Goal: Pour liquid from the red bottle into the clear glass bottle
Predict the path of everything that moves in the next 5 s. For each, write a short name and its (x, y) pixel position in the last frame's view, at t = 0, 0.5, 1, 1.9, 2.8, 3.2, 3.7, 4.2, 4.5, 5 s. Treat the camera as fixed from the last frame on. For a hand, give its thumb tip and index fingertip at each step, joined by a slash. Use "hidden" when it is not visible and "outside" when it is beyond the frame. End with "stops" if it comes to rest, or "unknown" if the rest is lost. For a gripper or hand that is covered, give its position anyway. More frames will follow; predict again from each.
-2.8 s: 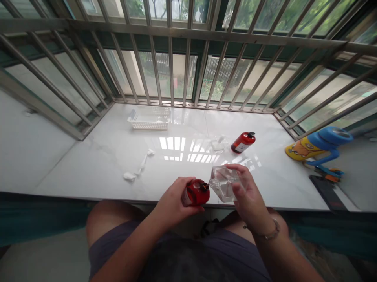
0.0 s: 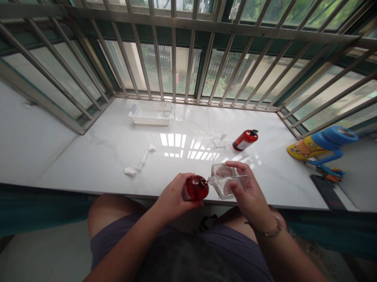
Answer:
right hand: (229, 181)/(227, 165) (227, 181)/(227, 166) (225, 182)/(226, 166) (223, 183)/(224, 167) (221, 185)/(223, 168) (220, 186)/(222, 169) (220, 186)/(222, 169) (220, 189)/(222, 171) stops

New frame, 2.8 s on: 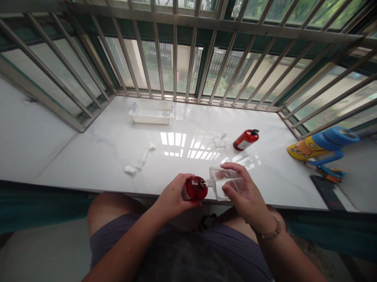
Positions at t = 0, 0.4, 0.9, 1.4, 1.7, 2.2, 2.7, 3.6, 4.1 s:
right hand: (222, 184)/(223, 167) (221, 185)/(223, 168) (220, 186)/(223, 169) (220, 188)/(223, 170) (219, 189)/(221, 171) (219, 190)/(221, 171) (219, 191)/(220, 172) stops

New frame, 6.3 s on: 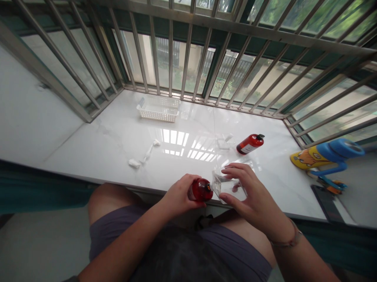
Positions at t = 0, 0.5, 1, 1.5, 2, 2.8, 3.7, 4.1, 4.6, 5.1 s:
red bottle with white label: (201, 190) (201, 191) (201, 191) (200, 191) (190, 182) (168, 175) (208, 184) stops
clear square glass bottle: (229, 186) (228, 186) (227, 186) (231, 187) (234, 189) (239, 187) (263, 190) (256, 184) (254, 182) (250, 178)
left hand: (205, 209)/(203, 180) (205, 209)/(203, 180) (206, 209)/(203, 180) (206, 210)/(202, 180) (196, 196)/(190, 171) (176, 184)/(167, 165) (215, 202)/(209, 171) (216, 201)/(210, 169) (217, 203)/(211, 171) (218, 204)/(213, 171)
right hand: (221, 193)/(221, 173) (219, 193)/(220, 173) (219, 194)/(219, 173) (227, 188)/(227, 172) (250, 184)/(233, 177) (254, 186)/(237, 178) (251, 209)/(269, 168) (246, 205)/(258, 165) (244, 203)/(254, 163) (244, 200)/(247, 161)

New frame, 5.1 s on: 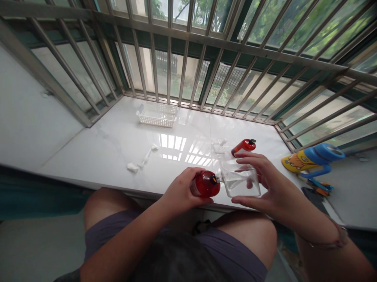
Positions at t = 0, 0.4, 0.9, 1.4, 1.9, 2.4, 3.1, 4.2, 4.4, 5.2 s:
red bottle with white label: (206, 184) (207, 183) (207, 183) (209, 183) (209, 183) (209, 183) (209, 183) (208, 183) (208, 184) (183, 171)
left hand: (213, 204)/(208, 173) (214, 204)/(209, 172) (215, 204)/(209, 172) (216, 204)/(210, 172) (217, 204)/(211, 172) (216, 204)/(210, 172) (216, 204)/(210, 172) (215, 204)/(209, 173) (215, 205)/(209, 173) (190, 184)/(183, 161)
right hand: (234, 198)/(236, 163) (237, 197)/(236, 162) (237, 196)/(235, 161) (239, 196)/(236, 160) (239, 195)/(235, 161) (238, 195)/(231, 159) (237, 194)/(231, 161) (236, 193)/(229, 161) (236, 192)/(229, 161) (255, 182)/(241, 172)

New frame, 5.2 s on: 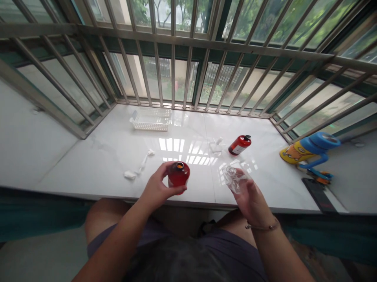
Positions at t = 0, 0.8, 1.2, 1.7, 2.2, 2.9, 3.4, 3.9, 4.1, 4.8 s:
red bottle with white label: (178, 175) (161, 161) (179, 161) (176, 170) (174, 171) (175, 172) (183, 175) stops
clear square glass bottle: (234, 178) (238, 185) (233, 184) (221, 179) stops
small black cap: hidden (235, 173) (235, 173) (235, 173) (235, 173) (211, 179) (190, 172) (182, 169) stops
left hand: (186, 188)/(178, 165) (167, 166)/(158, 152) (185, 169)/(176, 154) (182, 179)/(174, 163) (180, 182)/(169, 162) (183, 176)/(172, 161) (189, 180)/(181, 164) stops
right hand: (250, 179)/(238, 171) (232, 191)/(241, 183) (228, 190)/(236, 176) (224, 188)/(231, 169) (234, 174)/(235, 172) (215, 184)/(210, 177) (193, 177)/(193, 173) (185, 172)/(183, 171) (182, 175)/(186, 169) (189, 178)/(189, 159)

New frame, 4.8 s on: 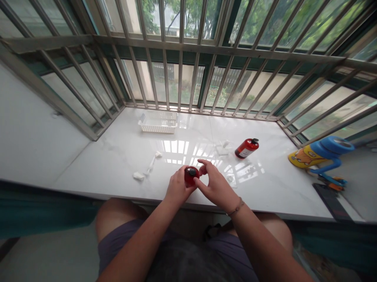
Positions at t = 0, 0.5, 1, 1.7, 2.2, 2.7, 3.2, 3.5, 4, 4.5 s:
white pump top with tube: (150, 167) (150, 167) (150, 167) (151, 163) (150, 161) (211, 197) (219, 196) (239, 184) (238, 177) (232, 178)
left hand: (196, 182)/(190, 168) (196, 183)/(189, 167) (197, 182)/(189, 167) (152, 166)/(147, 164) (154, 163)/(150, 164) (214, 199)/(214, 205) (220, 193)/(221, 196) (217, 189)/(222, 198) (192, 190)/(189, 186) (224, 209)/(226, 190)
right hand: (197, 180)/(198, 161) (196, 182)/(198, 161) (195, 183)/(199, 162) (218, 207)/(217, 197) (219, 213)/(216, 208) (216, 216)/(205, 211) (228, 209)/(219, 203) (239, 189)/(259, 178) (239, 180)/(254, 168) (231, 184)/(244, 171)

